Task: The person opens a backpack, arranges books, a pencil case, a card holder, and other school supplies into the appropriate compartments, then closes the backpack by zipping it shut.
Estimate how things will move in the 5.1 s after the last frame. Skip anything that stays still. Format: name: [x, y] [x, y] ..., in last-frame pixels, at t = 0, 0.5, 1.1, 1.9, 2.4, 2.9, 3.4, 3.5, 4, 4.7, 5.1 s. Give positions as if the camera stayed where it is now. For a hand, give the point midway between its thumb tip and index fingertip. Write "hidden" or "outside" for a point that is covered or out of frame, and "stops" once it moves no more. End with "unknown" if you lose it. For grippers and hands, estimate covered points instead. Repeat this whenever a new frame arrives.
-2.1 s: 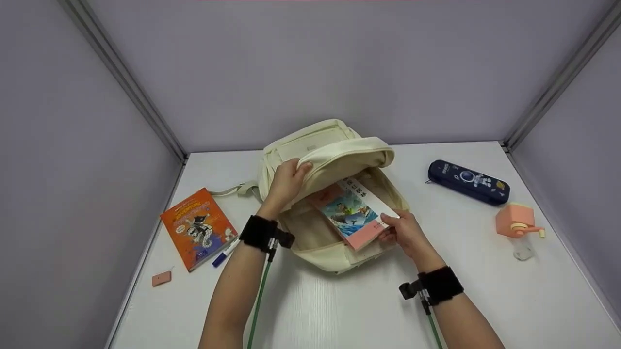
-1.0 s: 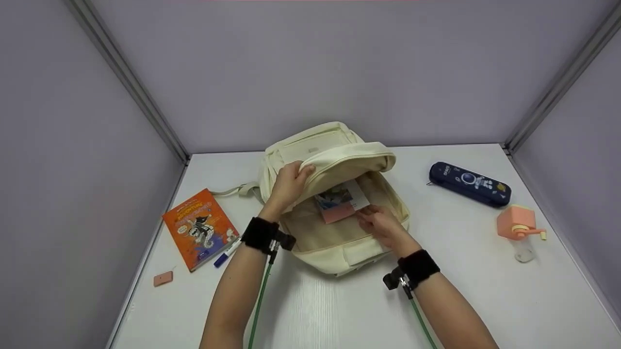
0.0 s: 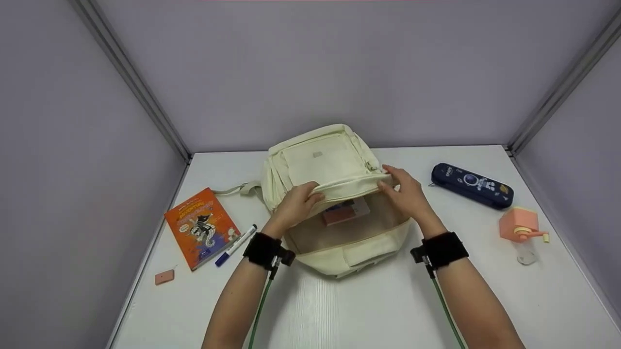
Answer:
cream backpack: [333, 196] [335, 200] [341, 201] [342, 204] [347, 206] stops
orange cartoon book: [202, 228] [202, 228] [202, 228] [202, 228] [202, 228] [203, 227] [203, 225] [203, 225] [202, 225] [201, 217] [207, 204]
left hand: [321, 197] [324, 214] [320, 232] [311, 210] [244, 204] [203, 236] [205, 242] [203, 243] [194, 244] [193, 236] [193, 217]
right hand: [380, 175] [381, 225] [375, 250] [364, 220] [382, 199] [388, 184] stops

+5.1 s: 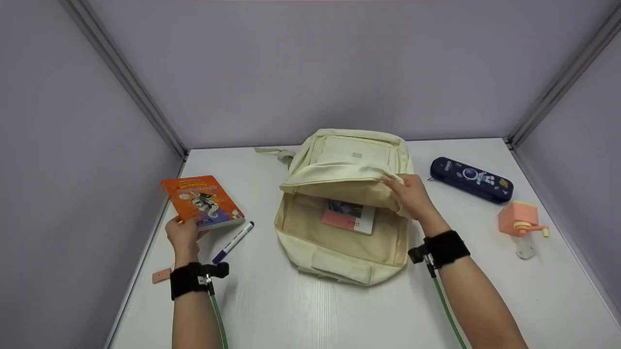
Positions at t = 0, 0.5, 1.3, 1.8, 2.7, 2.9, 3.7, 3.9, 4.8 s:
orange cartoon book: [203, 203] [217, 188] [271, 157] [300, 181] [319, 227] [322, 225] [331, 219] [334, 216] [345, 205]
left hand: [189, 215] [192, 203] [234, 176] [255, 182] [282, 209] [287, 211] [302, 224] [303, 220] [321, 204]
right hand: [385, 184] [385, 182] [381, 170] [384, 163] [383, 162] [381, 161] [381, 164] [382, 166] [381, 170]

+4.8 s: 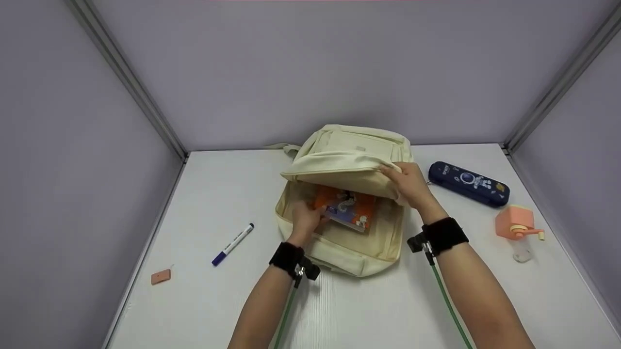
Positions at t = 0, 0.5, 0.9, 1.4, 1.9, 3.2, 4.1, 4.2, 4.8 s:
left hand: [322, 205] [314, 207] [294, 182] [309, 191] [324, 224] [286, 201] [284, 204] stops
right hand: [382, 172] [382, 173] [382, 176] [376, 194] [386, 215] [343, 221] [338, 217] [337, 217] unknown

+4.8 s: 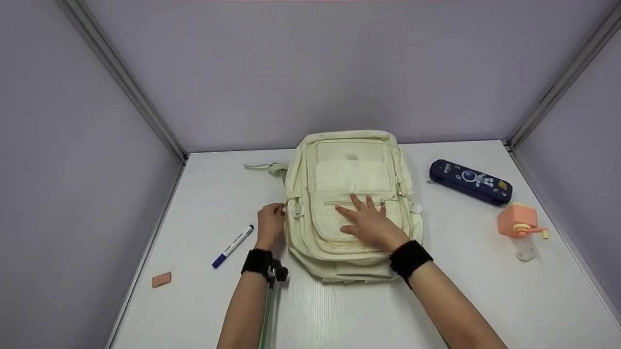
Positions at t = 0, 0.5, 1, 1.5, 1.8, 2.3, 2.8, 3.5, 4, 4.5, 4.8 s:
cream backpack: [352, 206] [353, 206] [353, 206] [353, 205] [354, 205] [353, 195] stops
left hand: [282, 207] [282, 210] [281, 205] [286, 227] [286, 234] [290, 218] [288, 219] [289, 242] [296, 252] [316, 261] [317, 257]

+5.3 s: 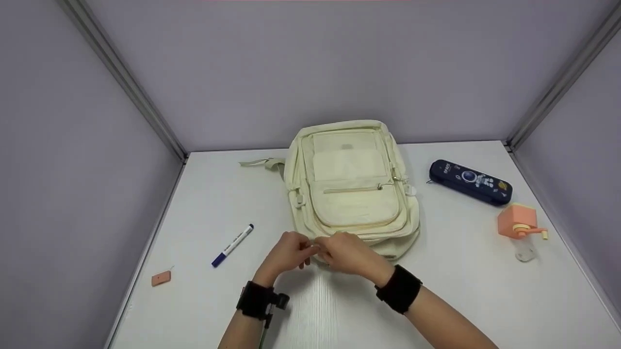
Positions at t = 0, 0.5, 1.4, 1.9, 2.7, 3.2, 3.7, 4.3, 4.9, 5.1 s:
left hand: [314, 256] [316, 250] [305, 233] [306, 233] [303, 234] [324, 227] [367, 239] [362, 243] [358, 246] [358, 248]
right hand: [315, 249] [317, 259] [341, 247] [366, 248] [402, 242] [396, 245] [381, 252] [384, 254] [408, 238] [410, 229]

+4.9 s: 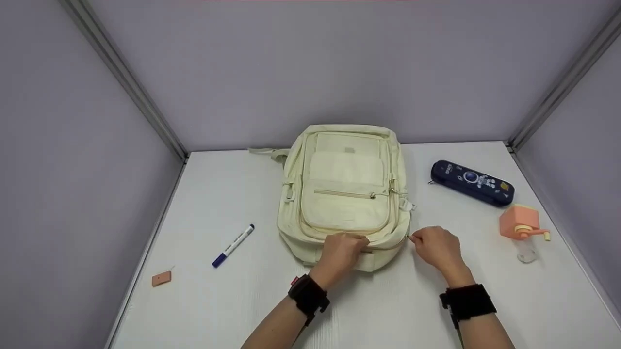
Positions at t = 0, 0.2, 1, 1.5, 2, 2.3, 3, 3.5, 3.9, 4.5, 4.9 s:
left hand: [360, 247] [360, 249] [364, 256] [361, 257] [364, 261] [367, 263] [376, 255] [371, 253] stops
right hand: [410, 239] [411, 230] [415, 213] [414, 209] [408, 192] [396, 193] [396, 193] [392, 197] [391, 198] [398, 211] [404, 219]

